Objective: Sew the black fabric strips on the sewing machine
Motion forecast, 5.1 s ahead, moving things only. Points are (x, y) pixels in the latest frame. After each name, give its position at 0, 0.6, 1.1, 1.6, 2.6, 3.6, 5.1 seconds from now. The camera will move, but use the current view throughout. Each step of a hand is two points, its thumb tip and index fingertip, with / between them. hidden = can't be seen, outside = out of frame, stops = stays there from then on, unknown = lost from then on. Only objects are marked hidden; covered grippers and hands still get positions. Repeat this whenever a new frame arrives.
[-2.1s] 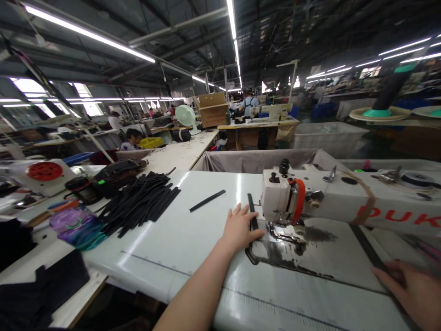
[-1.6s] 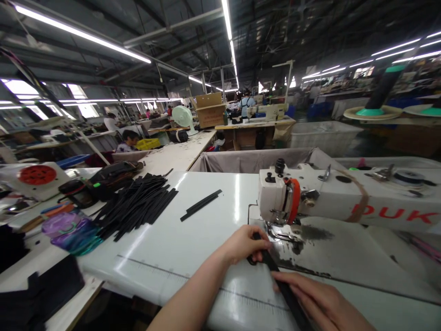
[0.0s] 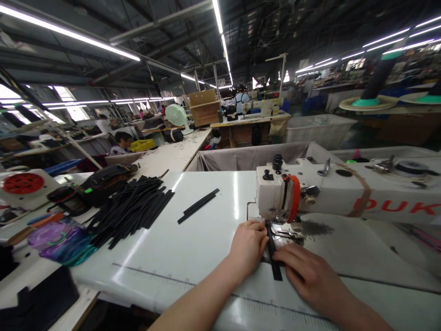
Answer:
black fabric strip: (273, 253) (269, 236) (268, 229) (268, 227) (237, 230) (274, 278) (270, 243)
left hand: (269, 237)/(270, 243) (270, 238)/(269, 243) (270, 237)/(270, 242) (270, 237)/(270, 232) (250, 224)/(251, 228) (270, 246)/(274, 253) (267, 237)/(271, 245)
right hand: (290, 261)/(274, 261) (286, 251)/(272, 247) (285, 250)/(269, 239) (286, 251)/(270, 242) (286, 252)/(272, 243) (281, 257)/(271, 248) (292, 261)/(278, 264)

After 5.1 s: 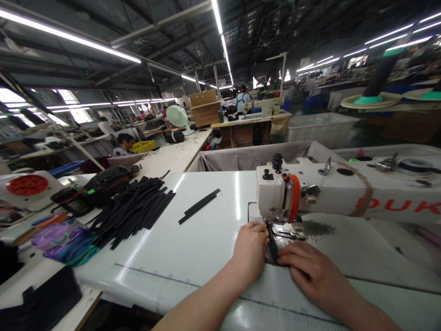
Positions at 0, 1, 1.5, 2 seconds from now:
black fabric strip: (271, 244) (270, 230) stops
left hand: (268, 237)/(272, 245) (269, 239)/(271, 244) (271, 239)/(265, 223) (270, 237)/(262, 221)
right hand: (293, 262)/(279, 265) (290, 253)/(273, 242) (290, 255)/(273, 246) (291, 256)/(276, 251)

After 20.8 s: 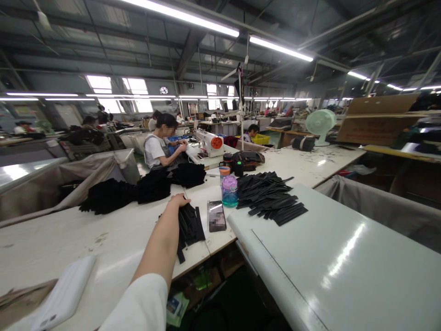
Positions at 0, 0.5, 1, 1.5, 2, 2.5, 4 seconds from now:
left hand: (188, 199)/(185, 196) (192, 203)/(189, 203) (231, 187)/(228, 184) outside unknown
right hand: (219, 205)/(223, 204) (225, 240)/(220, 231) unknown

